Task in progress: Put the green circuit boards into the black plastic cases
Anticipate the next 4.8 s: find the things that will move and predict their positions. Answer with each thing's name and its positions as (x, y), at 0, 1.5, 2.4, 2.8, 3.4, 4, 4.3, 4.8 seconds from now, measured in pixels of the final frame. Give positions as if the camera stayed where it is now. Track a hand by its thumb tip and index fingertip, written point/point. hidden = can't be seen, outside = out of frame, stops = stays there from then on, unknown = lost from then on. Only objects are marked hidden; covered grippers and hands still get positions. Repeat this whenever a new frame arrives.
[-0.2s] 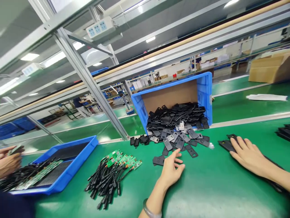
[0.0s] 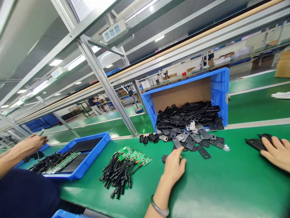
black plastic case with two cables: (256, 144) (265, 145) stops
green circuit board with cables: hidden (199, 144) (191, 151) (192, 149) (193, 150) (189, 154) stops
black plastic case bottom: hidden hidden (154, 141) (190, 157) (194, 157) (189, 157) (189, 157) (186, 155)
left hand: (182, 161)/(182, 148) (161, 143)/(157, 139) (158, 143)/(152, 139) (192, 153)/(194, 154) (193, 155)/(187, 149) (189, 151)/(188, 148) (189, 151)/(188, 149) (187, 151)/(186, 149)
right hand: (257, 146)/(254, 139) (198, 150)/(198, 155) (197, 155)/(193, 151) (201, 153)/(195, 149) (202, 153)/(196, 149) (199, 158)/(191, 155) (198, 160)/(194, 157) (193, 164)/(202, 173)

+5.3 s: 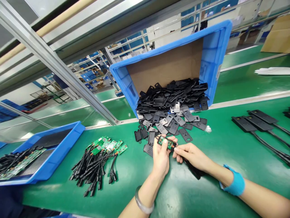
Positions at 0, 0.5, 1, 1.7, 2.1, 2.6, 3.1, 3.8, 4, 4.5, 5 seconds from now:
green circuit board with cables: (167, 143) (167, 144) (172, 147) (173, 147) (173, 147) (169, 142) (168, 141) hidden hidden hidden hidden
black plastic case bottom: (166, 144) (167, 145) (171, 149) (173, 149) (172, 148) (169, 144) (168, 143) hidden hidden hidden hidden
black plastic case lid: hidden hidden hidden hidden (186, 134) (186, 134) (184, 135) (177, 144) (177, 144) (175, 144) (175, 138)
left hand: (166, 139)/(165, 137) (169, 141)/(166, 137) (177, 145)/(177, 145) (178, 149)/(179, 148) (178, 148)/(179, 148) (175, 141)/(172, 138) (178, 147)/(172, 138) (187, 157)/(180, 141) (188, 157)/(181, 141) (186, 152)/(181, 142) (186, 152)/(178, 135)
right hand: (173, 149)/(175, 159) (173, 150)/(179, 158) (177, 153)/(170, 145) (177, 145)/(175, 146) (177, 144)/(175, 146) (208, 125)/(208, 127) (183, 136)/(186, 132) (178, 135)/(179, 135) (177, 135)/(179, 136) (176, 136)/(178, 134) (173, 141)/(174, 133)

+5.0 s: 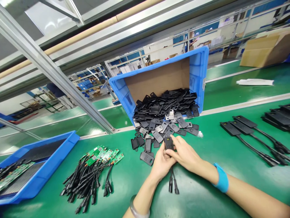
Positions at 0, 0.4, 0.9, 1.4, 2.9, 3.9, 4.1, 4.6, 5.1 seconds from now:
black plastic case lid: (169, 144) (207, 125) (221, 128) stops
green circuit board with cables: hidden hidden hidden hidden hidden (92, 155) (66, 154) hidden hidden
left hand: (180, 157)/(173, 141) (173, 153)/(168, 139) (168, 150)/(164, 141) (170, 150)/(165, 141) (168, 152)/(168, 144) (95, 163)/(97, 162) (83, 160)/(84, 159) (86, 161)/(73, 159) (89, 158)/(79, 156)
right hand: (168, 147)/(169, 140) (211, 129)/(212, 127) (175, 173)/(176, 173) (200, 129)/(200, 132) (175, 143)/(173, 134) (172, 155)/(168, 157) (173, 159)/(168, 161) (173, 166)/(168, 166) (171, 169)/(168, 169)

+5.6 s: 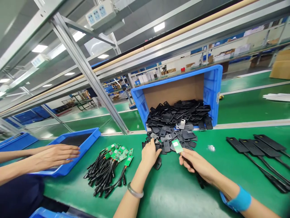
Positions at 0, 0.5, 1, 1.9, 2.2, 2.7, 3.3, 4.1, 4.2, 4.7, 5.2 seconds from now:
green circuit board with cables: (177, 146) (174, 150) (172, 154) (168, 155) (168, 156) (167, 157) (174, 161) (176, 162) (176, 163) (174, 158) (172, 155)
black plastic case bottom: (157, 147) (169, 157) (172, 158) (168, 156) (168, 157) (168, 159) (173, 162) (175, 163) (175, 164) (174, 160) (172, 157)
left hand: (159, 149)/(155, 140) (173, 151)/(172, 148) (174, 158)/(168, 147) (169, 152)/(167, 150) (169, 153)/(167, 150) (170, 153)/(169, 150) (178, 165)/(181, 166) (178, 167)/(182, 169) (179, 167)/(182, 169) (179, 159)/(179, 158) (182, 163)/(176, 152)
right hand: (179, 151)/(180, 161) (181, 153)/(175, 144) (179, 157)/(176, 154) (175, 163)/(182, 171) (175, 162)/(181, 172) (173, 162)/(179, 170) (179, 158)/(176, 159) (178, 159)/(179, 162) (178, 159)/(179, 162) (212, 143)/(212, 147) (189, 148)/(185, 143)

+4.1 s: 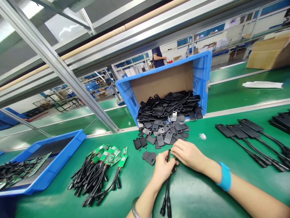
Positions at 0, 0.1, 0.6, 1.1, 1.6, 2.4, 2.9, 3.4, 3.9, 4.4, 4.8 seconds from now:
green circuit board with cables: (171, 156) (171, 156) (169, 152) (167, 149) hidden hidden hidden hidden hidden hidden hidden
black plastic case bottom: (169, 157) (169, 157) (169, 154) (167, 151) hidden hidden hidden hidden hidden hidden hidden
black plastic case lid: hidden hidden (180, 139) (178, 141) (171, 149) (171, 148) (210, 129) (217, 131) stops
green circuit board with cables: hidden hidden hidden hidden hidden hidden hidden (123, 162) (121, 157) (168, 146) (171, 138)
black plastic case bottom: hidden hidden hidden hidden hidden hidden hidden hidden hidden (141, 140) (158, 142)
left hand: (173, 160)/(177, 161) (174, 160)/(177, 161) (174, 152)/(174, 151) (177, 156)/(170, 145) (182, 161)/(175, 147) (183, 160)/(174, 142) (183, 164)/(172, 141) (163, 155)/(162, 145) (118, 163)/(120, 157) (148, 143)/(146, 144) (157, 145)/(157, 144)
right hand: (173, 152)/(174, 155) (172, 152)/(174, 155) (203, 132)/(204, 135) (182, 139)/(178, 135) (173, 145)/(172, 141) (171, 148)/(170, 143) (211, 131)/(214, 128) (182, 150)/(176, 148) (174, 160)/(170, 163) (171, 147)/(170, 155) (177, 142)/(172, 141)

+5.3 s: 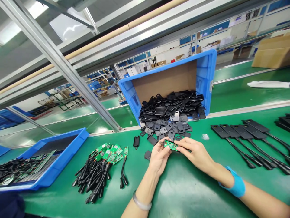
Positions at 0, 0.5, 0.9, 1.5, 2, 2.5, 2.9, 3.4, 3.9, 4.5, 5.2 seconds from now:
green circuit board with cables: (171, 145) (169, 145) (167, 147) (168, 148) (167, 150) (171, 152) (172, 155) (169, 148) (174, 147) hidden hidden
black plastic case bottom: (169, 147) (169, 147) (168, 149) (167, 149) (167, 151) (171, 154) (172, 156) (169, 150) (173, 149) hidden hidden
black plastic case lid: hidden hidden hidden hidden hidden hidden hidden (182, 142) (182, 141) (176, 148) (174, 150)
left hand: (170, 147)/(168, 138) (173, 148)/(169, 138) (169, 144)/(168, 142) (167, 145)/(165, 143) (167, 147)/(165, 145) (175, 153)/(176, 152) (176, 155)/(178, 155) (172, 147)/(171, 148) (181, 150)/(174, 144) (186, 160)/(180, 147) (183, 155)/(179, 148)
right hand: (178, 146)/(172, 143) (178, 147)/(173, 144) (174, 150)/(173, 147) (174, 153)/(180, 160) (173, 153)/(181, 161) (175, 150)/(173, 151) (175, 150)/(174, 152) (203, 133)/(201, 136) (182, 143)/(181, 141) (178, 144)/(176, 140) (175, 140)/(174, 144)

